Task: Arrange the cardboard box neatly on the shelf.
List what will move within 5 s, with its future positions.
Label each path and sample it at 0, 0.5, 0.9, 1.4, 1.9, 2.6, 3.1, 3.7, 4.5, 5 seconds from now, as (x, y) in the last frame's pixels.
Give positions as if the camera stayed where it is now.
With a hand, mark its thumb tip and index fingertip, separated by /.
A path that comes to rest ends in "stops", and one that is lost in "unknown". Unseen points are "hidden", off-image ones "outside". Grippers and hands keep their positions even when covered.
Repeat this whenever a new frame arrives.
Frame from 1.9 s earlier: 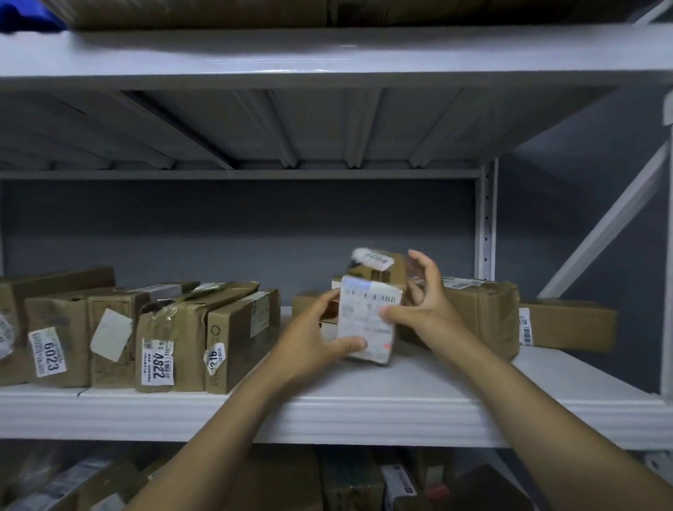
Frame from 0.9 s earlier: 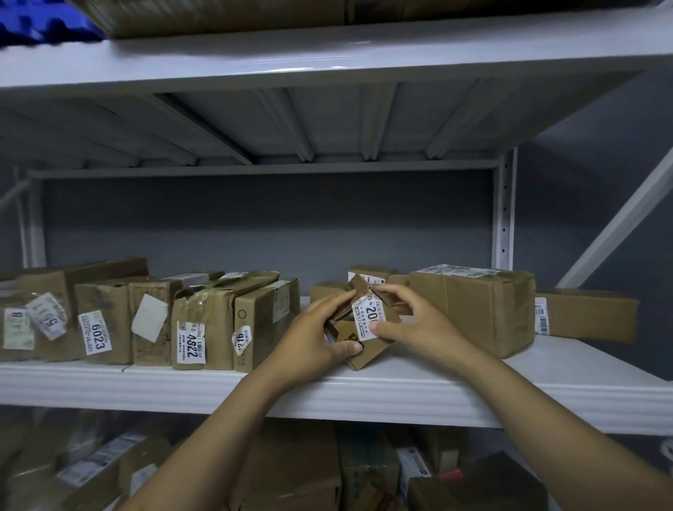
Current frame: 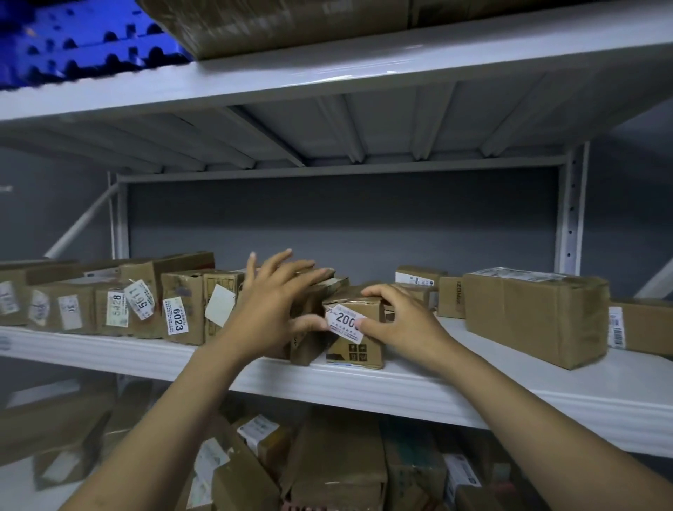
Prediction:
small cardboard box labeled 2009: (354, 329) (344, 331) (340, 332) (353, 326) stops
flat cardboard box with white E label: (419, 296) (419, 296) (419, 296) (419, 296) (397, 291) (408, 305) (411, 308) (437, 323) (463, 289) (435, 328)
large cardboard box labeled 1927: (534, 315) (534, 315) (534, 315) (568, 314) (550, 309) (534, 311) (528, 310) (537, 310) stops
left hand: (335, 321)/(328, 267) (316, 331)/(319, 273) (336, 329)/(329, 273) (445, 291)/(434, 258) (449, 298)/(434, 293) (429, 307)/(434, 293) (426, 312)/(439, 289) (452, 344)/(456, 307) (467, 338)/(466, 277) (465, 346)/(418, 306)
right hand: (354, 316)/(360, 289) (343, 311)/(344, 290) (340, 312)/(340, 284) (489, 299)/(489, 276) (542, 316)/(538, 294) (528, 306)/(528, 286) (530, 304)/(528, 287) (488, 320)/(478, 319) (508, 269)/(501, 270) (455, 319)/(453, 275)

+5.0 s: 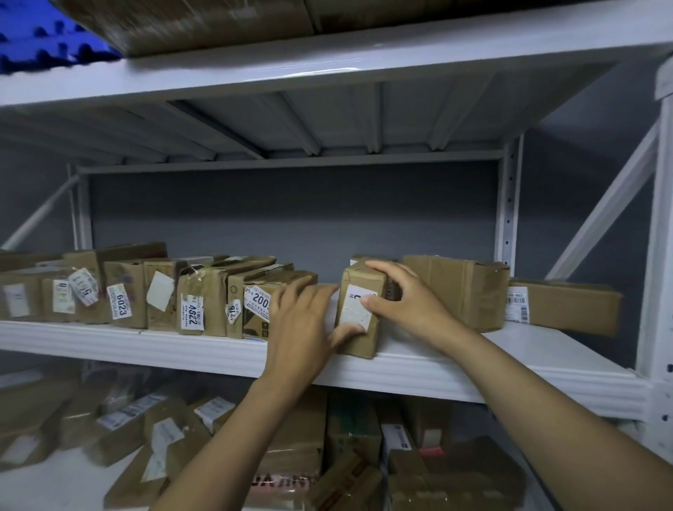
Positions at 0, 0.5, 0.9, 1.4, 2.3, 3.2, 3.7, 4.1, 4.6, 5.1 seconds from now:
flat cardboard box with white E label: (363, 309) (330, 305) (309, 304) (307, 307) (311, 295) stops
small cardboard box labeled 3617: (372, 268) (372, 268) (372, 268) (372, 268) (372, 268) (385, 265) (379, 267) (395, 234) (405, 232) (407, 270)
large cardboard box labeled 1927: (457, 292) (457, 292) (457, 292) (457, 292) (462, 283) (459, 239) (457, 237) (461, 227) (489, 234) (503, 297)
left hand: (364, 320)/(335, 288) (287, 319)/(284, 265) (283, 321)/(283, 265) (330, 270)/(326, 227) (397, 264)/(387, 247) (399, 268)/(391, 253) (387, 270)/(385, 250) (406, 226)/(377, 206) (414, 216)/(371, 195) (413, 250)/(378, 219)
right hand: (361, 297)/(364, 260) (322, 316)/(341, 257) (299, 311)/(327, 253) (362, 288)/(373, 262) (471, 266)/(488, 240) (454, 235)/(480, 211) (451, 239)/(476, 214) (454, 230)/(482, 206) (485, 227)/(520, 201) (507, 296)/(536, 259)

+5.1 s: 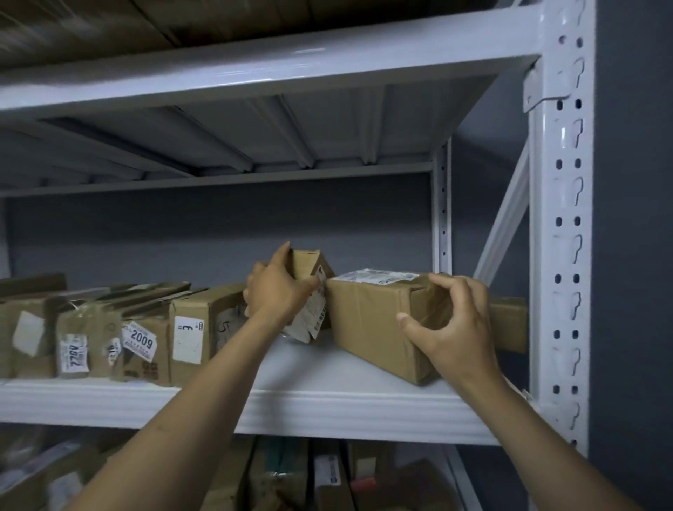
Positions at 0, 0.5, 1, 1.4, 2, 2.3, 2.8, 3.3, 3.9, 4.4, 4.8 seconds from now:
small cardboard box labeled 3617: (307, 294) (293, 286) (283, 305) (282, 334) (249, 349) (245, 350) (250, 347) stops
large cardboard box labeled 1927: (389, 322) (371, 335) (353, 343) (353, 343) (353, 343) (353, 343) (365, 339) (367, 326) (376, 306) (363, 310) (353, 323)
left hand: (316, 271)/(282, 239) (297, 278)/(254, 227) (281, 349)/(244, 275) (282, 390)/(259, 317) (206, 348)/(203, 285) (225, 346)/(218, 281) (280, 329)/(283, 285) (331, 291)/(299, 244) (335, 256)/(335, 245) (370, 360)/(332, 242) (364, 374)/(311, 252)
right hand: (400, 320)/(428, 278) (386, 303)/(416, 270) (297, 285)/(309, 290) (272, 323)/(299, 293) (243, 351)/(252, 307) (229, 351)/(263, 296) (374, 307)/(416, 264) (405, 333)/(437, 278) (416, 345)/(463, 281) (414, 327)/(447, 284) (392, 349)/(419, 316)

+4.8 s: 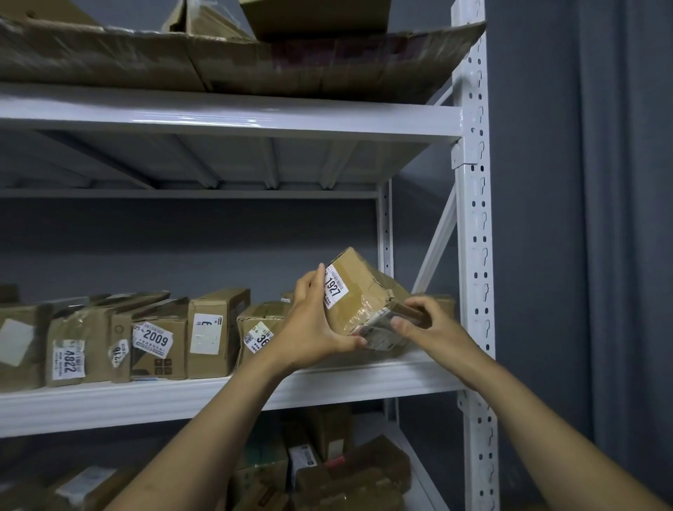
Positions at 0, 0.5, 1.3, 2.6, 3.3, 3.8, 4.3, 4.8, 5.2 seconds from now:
large cardboard box labeled 1927: (365, 302) (396, 320) (395, 266) (389, 265) (401, 324) (372, 327) (342, 327) stops
narrow cardboard box labeled 3347: (288, 298) (288, 298) (326, 301) (333, 290) (332, 330) (330, 335) (295, 338) (304, 358) (302, 338)
left hand: (368, 340)/(320, 257) (388, 366)/(368, 279) (343, 295)/(317, 269) (340, 277)/(314, 249) (350, 345)/(327, 303) (348, 345)/(332, 303) (304, 351)/(300, 297) (349, 329)/(343, 281) (428, 312)/(428, 274)
right hand: (390, 318)/(397, 301) (388, 308)/(422, 266) (383, 265)/(418, 228) (382, 268)/(412, 239) (393, 323)/(428, 280) (369, 332)/(384, 289) (346, 342)/(361, 289) (366, 336)/(375, 278) (452, 318)/(448, 290)

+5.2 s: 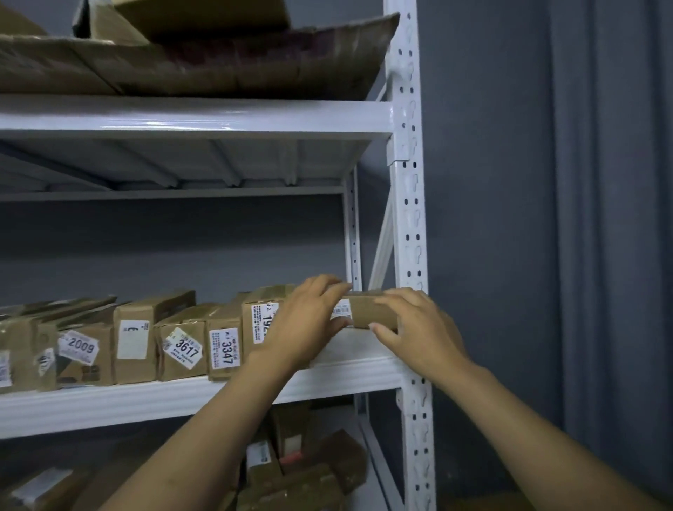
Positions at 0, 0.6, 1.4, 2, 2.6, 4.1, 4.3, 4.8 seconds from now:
long cardboard box labeled 7431: (365, 310) (361, 308) (360, 312) (355, 286) (360, 256) (360, 285) (363, 301) (349, 334)
left hand: (351, 314)/(352, 275) (369, 311)/(360, 288) (370, 324)/(355, 299) (363, 305)/(348, 271) (366, 284)/(330, 254) (350, 280)/(342, 267) (348, 296)/(349, 286) (303, 293)/(307, 265)
right hand: (370, 320)/(372, 291) (407, 316)/(402, 294) (402, 312)/(396, 279) (399, 313)/(393, 272) (359, 267)/(379, 218) (374, 274)/(368, 270) (359, 319)/(370, 283) (356, 348)/(349, 312)

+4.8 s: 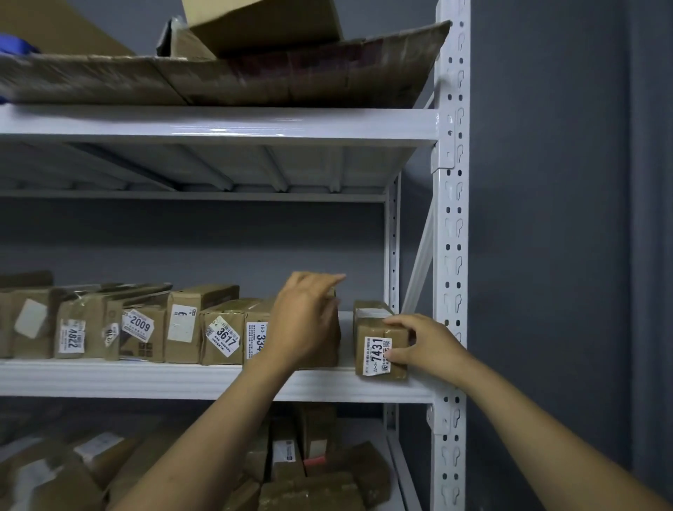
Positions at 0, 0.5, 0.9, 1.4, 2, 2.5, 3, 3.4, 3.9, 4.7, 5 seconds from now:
large cardboard box labeled 1927: (319, 337) (307, 327) stops
narrow cardboard box labeled 3347: (259, 335) (259, 355) (261, 352) (263, 350) (265, 331) stops
long cardboard box labeled 7431: (380, 340) (362, 337) (361, 338) (361, 337) (352, 340) (357, 342) stops
left hand: (336, 294)/(342, 267) (299, 341)/(302, 286) (273, 351)/(299, 287) (286, 356)/(296, 288) (272, 343)/(271, 281) (162, 347)/(155, 283) (125, 370)/(133, 319) (129, 380)/(140, 326) (184, 389)/(194, 335) (235, 393)/(235, 339) (168, 428)/(178, 388)
right hand: (386, 355)/(382, 319) (367, 341)/(360, 317) (359, 342)/(358, 317) (356, 345)/(355, 314) (342, 333)/(347, 292) (196, 393)/(216, 357) (149, 387)/(170, 345) (160, 375)/(186, 333) (224, 358)/(266, 324) (284, 367)/(307, 329) (187, 411)/(199, 384)

